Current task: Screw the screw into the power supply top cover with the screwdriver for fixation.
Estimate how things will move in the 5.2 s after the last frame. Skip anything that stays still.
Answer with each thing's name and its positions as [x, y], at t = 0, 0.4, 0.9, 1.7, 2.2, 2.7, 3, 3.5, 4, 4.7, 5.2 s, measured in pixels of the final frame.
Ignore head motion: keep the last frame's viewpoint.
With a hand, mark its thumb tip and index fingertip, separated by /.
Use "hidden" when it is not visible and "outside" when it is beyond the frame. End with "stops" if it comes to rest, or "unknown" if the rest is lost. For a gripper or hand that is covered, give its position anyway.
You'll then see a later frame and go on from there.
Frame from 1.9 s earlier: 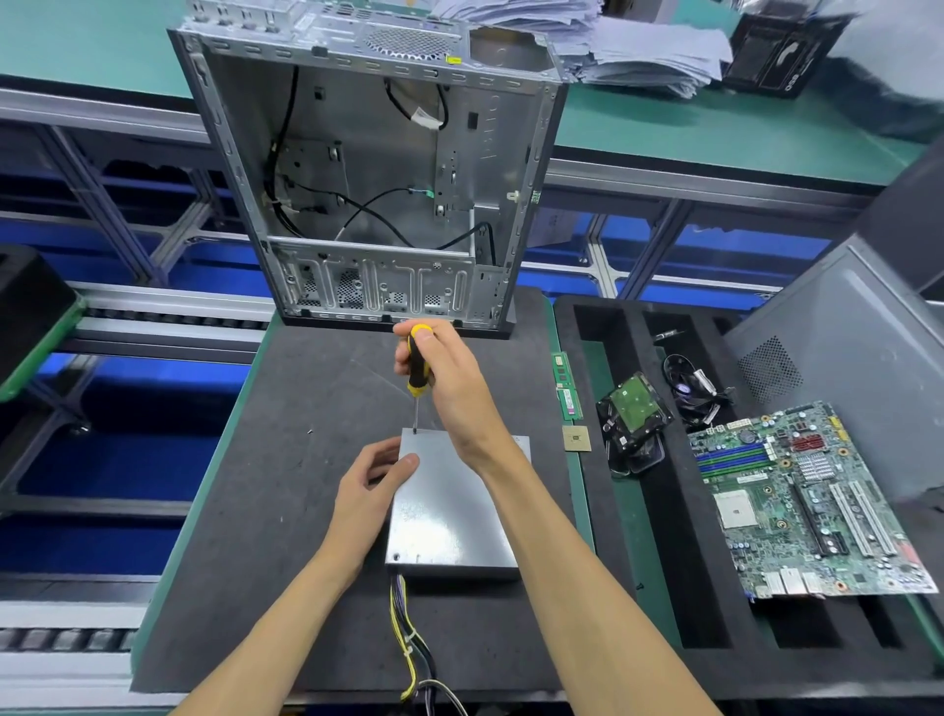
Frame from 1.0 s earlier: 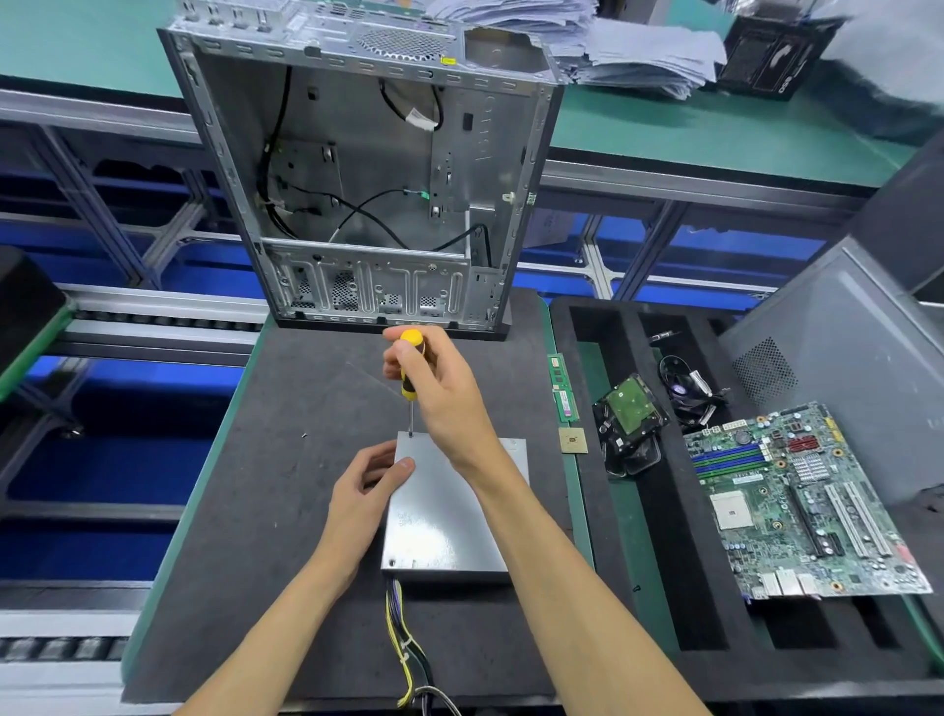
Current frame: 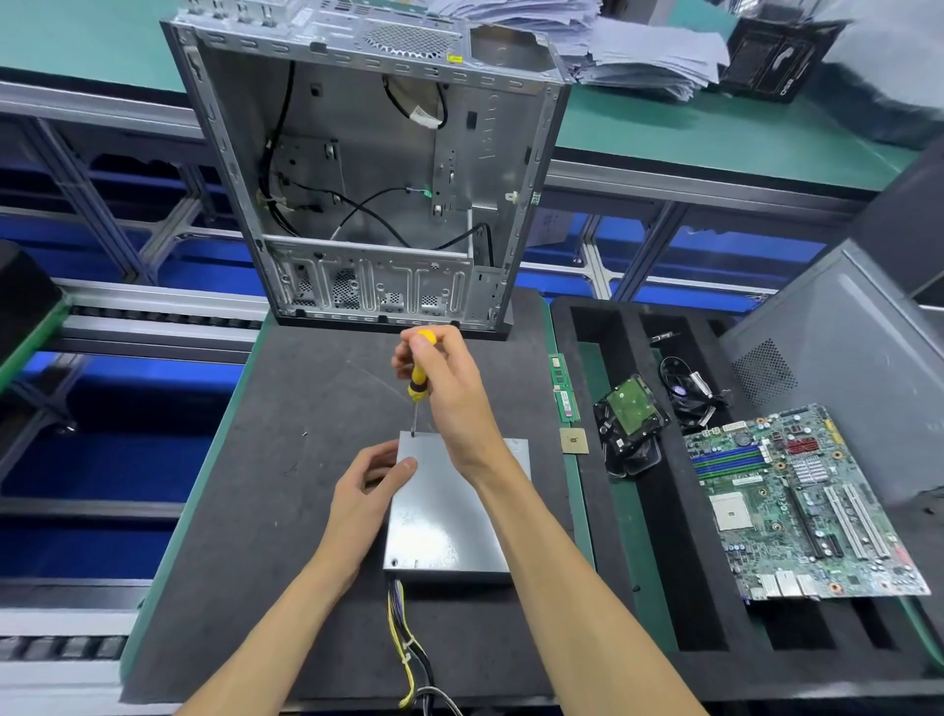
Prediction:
yellow and black screwdriver: [419, 379] [418, 378] [413, 380] [409, 383] [415, 379] [410, 382] [422, 384] [404, 393] [432, 396] stops
right hand: [411, 338]/[400, 345] [423, 336]/[392, 336] [402, 342]/[403, 343] [393, 345]/[405, 330] [417, 336]/[388, 326] [403, 342]/[391, 336] [428, 345]/[397, 320] [374, 364]/[397, 361] [416, 331]/[426, 394] [430, 329]/[441, 390] [461, 329]/[437, 390]

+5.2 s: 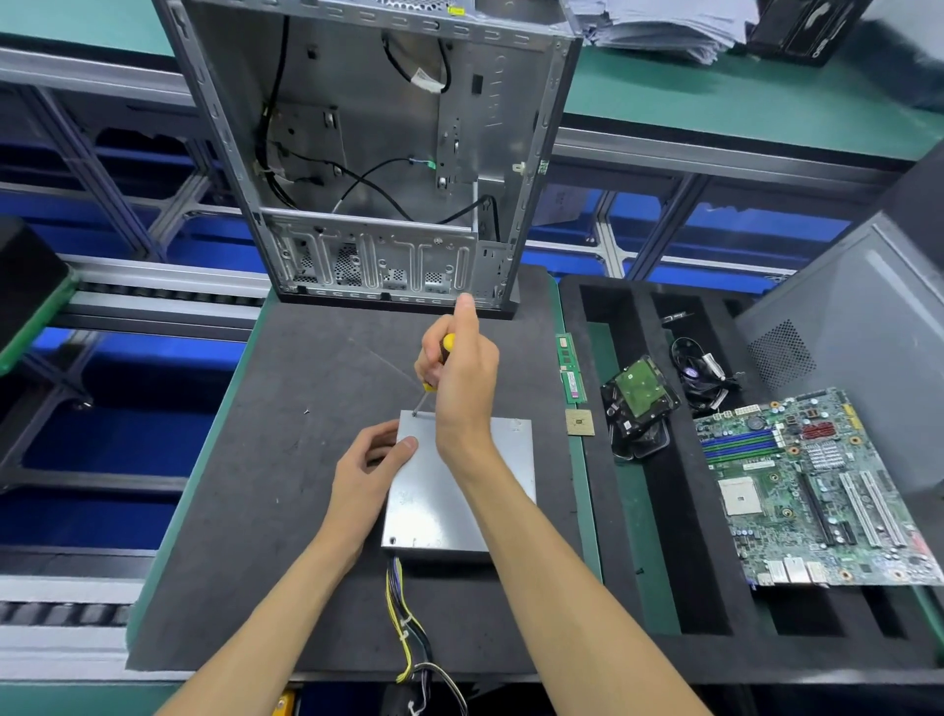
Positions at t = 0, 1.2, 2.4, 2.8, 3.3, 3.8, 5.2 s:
yellow and black screwdriver: [434, 376] [444, 373] [560, 408] [564, 423] [553, 463] [546, 456] [501, 408]
silver power supply with cables: [459, 484] [462, 483] [462, 483] [462, 483] [462, 483] [460, 477] [389, 434]
small screw: [415, 413] [341, 377] stops
small screw: [307, 409] hidden [492, 418] [491, 422] [488, 456] [479, 449] [446, 448]
left hand: [412, 439]/[408, 423] [309, 412]/[316, 415] [474, 410]/[483, 408] [502, 428]/[505, 405] [400, 441]/[399, 432] [393, 447]/[431, 443] [434, 483]/[447, 460]
right hand: [460, 304]/[434, 367] [482, 331]/[488, 363] [611, 364]/[618, 407] [611, 387]/[620, 427] [586, 439]/[596, 477] [579, 430]/[587, 470] [525, 326]/[545, 376]

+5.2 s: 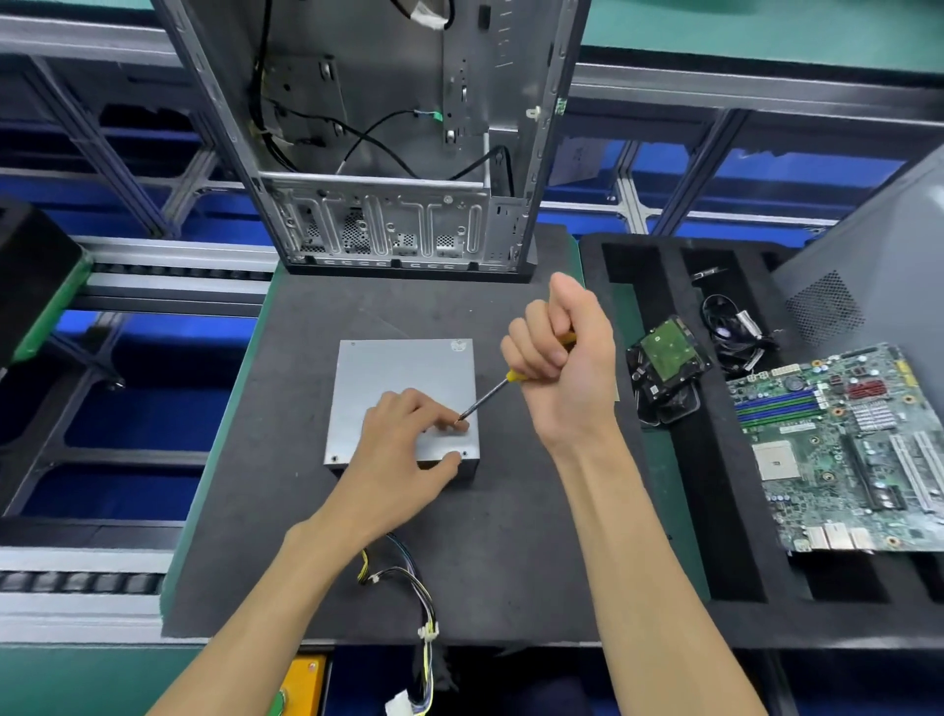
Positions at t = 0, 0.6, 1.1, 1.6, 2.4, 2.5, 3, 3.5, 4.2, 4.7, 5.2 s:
yellow and black screwdriver: [519, 373] [501, 397] [469, 398] [476, 401] [466, 408] [465, 405] [476, 405] [488, 417] [473, 422] [467, 415] [479, 412]
small screw: [460, 418] [465, 455] [463, 461] [464, 464] [466, 461] hidden hidden hidden hidden hidden hidden
left hand: [452, 453]/[465, 430] [456, 456]/[471, 433] [457, 456]/[466, 434] [419, 412]/[449, 400] [505, 382]/[440, 368] [501, 375]/[428, 369] [476, 399]/[505, 381] [490, 405]/[517, 388] [518, 398]/[479, 392] [500, 392]/[494, 363] [526, 399]/[482, 382]
right hand: [544, 284]/[566, 338] [477, 335]/[511, 375] [464, 332]/[448, 396] [475, 325]/[461, 391] [482, 419]/[449, 425] [466, 444]/[437, 452] [458, 435]/[455, 470] [468, 443]/[478, 474] [459, 442]/[465, 471] [457, 434]/[453, 453] [461, 432]/[466, 464]

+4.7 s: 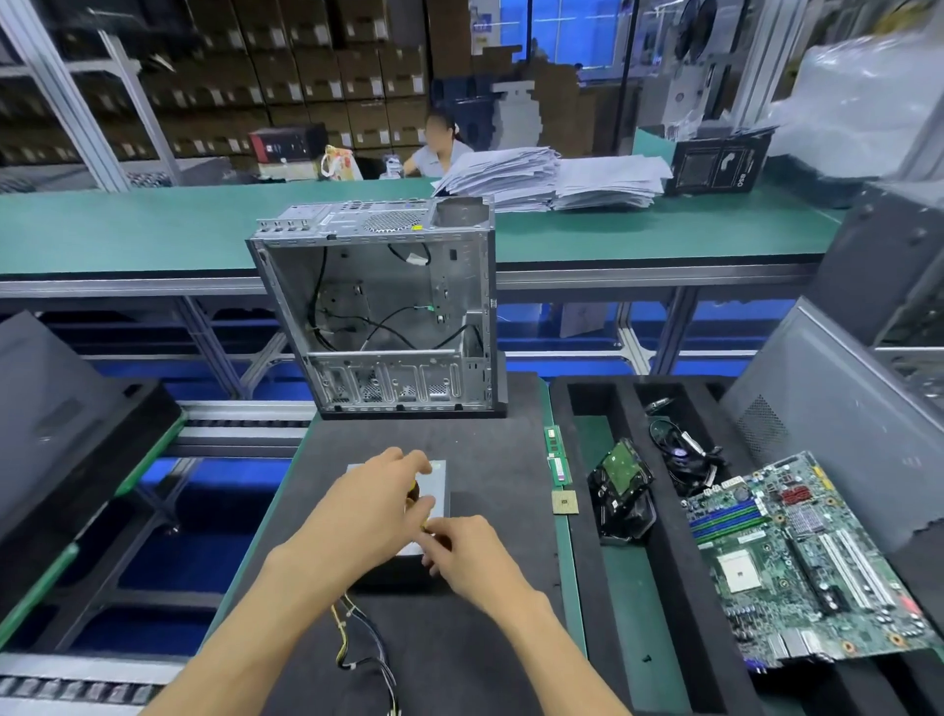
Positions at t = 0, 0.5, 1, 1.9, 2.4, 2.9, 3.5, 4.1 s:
yellow and black screwdriver: [420, 509] [429, 507] [449, 510] [410, 534] [423, 517] [428, 516] [424, 517] [426, 509]
left hand: [432, 485]/[432, 467] [448, 489]/[422, 479] [465, 497]/[436, 493] [426, 483]/[399, 489] [414, 508]/[431, 494] [430, 497]/[438, 490] [442, 484]/[416, 488] [421, 486]/[434, 484]
right hand: [418, 528]/[418, 547] [423, 529]/[429, 558] [431, 533]/[438, 558] [414, 542]/[417, 570] [421, 534]/[421, 562] stops

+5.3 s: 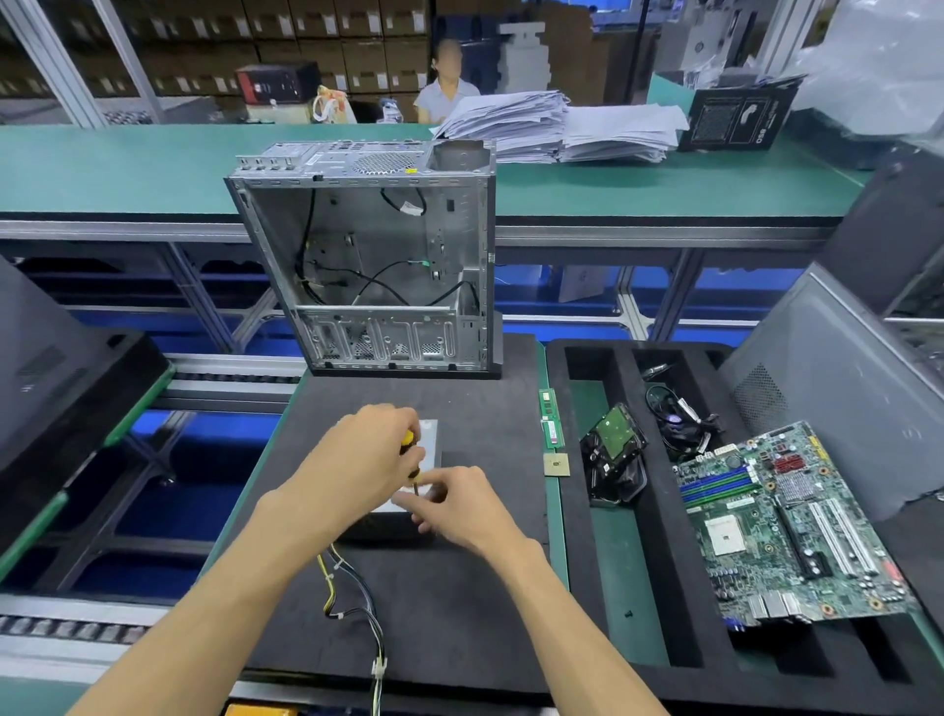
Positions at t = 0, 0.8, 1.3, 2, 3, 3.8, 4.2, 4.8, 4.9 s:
yellow and black screwdriver: [410, 459] [414, 457] [409, 468] [418, 465] [450, 463] [749, 537] [762, 547] [743, 555] [741, 555]
left hand: [417, 440]/[415, 436] [428, 447]/[425, 433] [420, 444]/[399, 445] [428, 448]/[422, 456] [323, 477]/[336, 488] [544, 499]/[571, 494] [599, 548]/[608, 544] [618, 606]/[616, 602] [618, 607]/[617, 602]
right hand: [393, 489]/[402, 499] [408, 484]/[415, 503] [400, 486]/[406, 505] [408, 489]/[413, 517] [445, 455]/[402, 471] [726, 520]/[727, 538] [735, 526]/[738, 551] [719, 535]/[717, 555] [719, 538]/[715, 556]

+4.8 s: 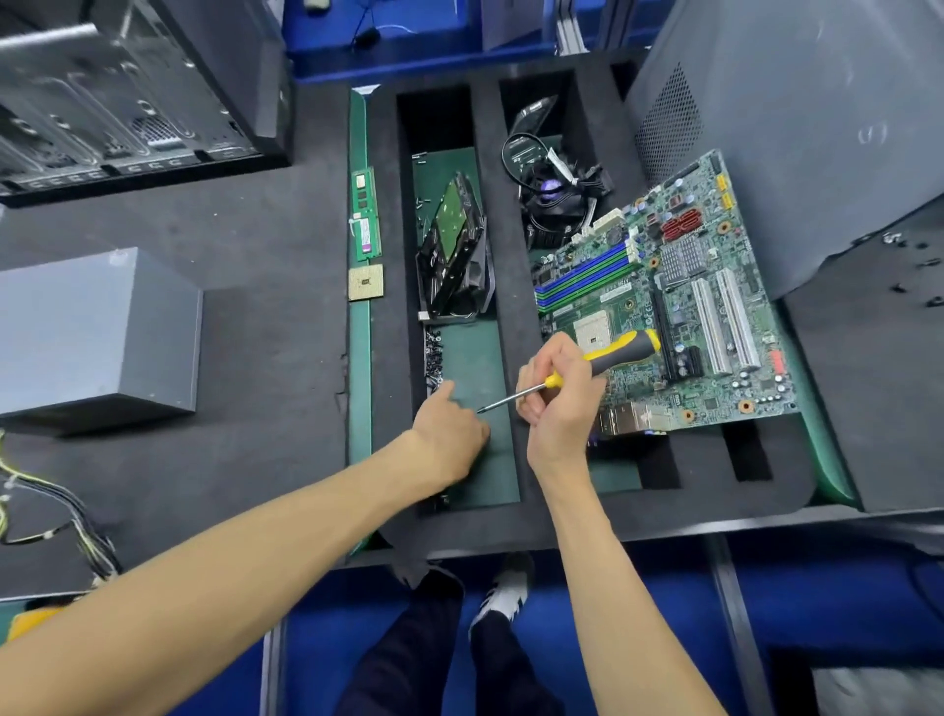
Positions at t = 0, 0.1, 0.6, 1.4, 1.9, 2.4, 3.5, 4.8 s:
yellow and black screwdriver: [575, 373] [574, 373] [574, 371] [576, 338] stops
left hand: [460, 438]/[465, 430] [460, 439]/[467, 430] [454, 441]/[462, 432] [449, 366]/[462, 373] [448, 348]/[464, 353] [439, 399]/[442, 382] [445, 363]/[455, 360] [468, 361]/[471, 354]
right hand: [548, 351]/[541, 379] [548, 355]/[540, 379] [550, 355]/[541, 381] [553, 316]/[543, 345] stops

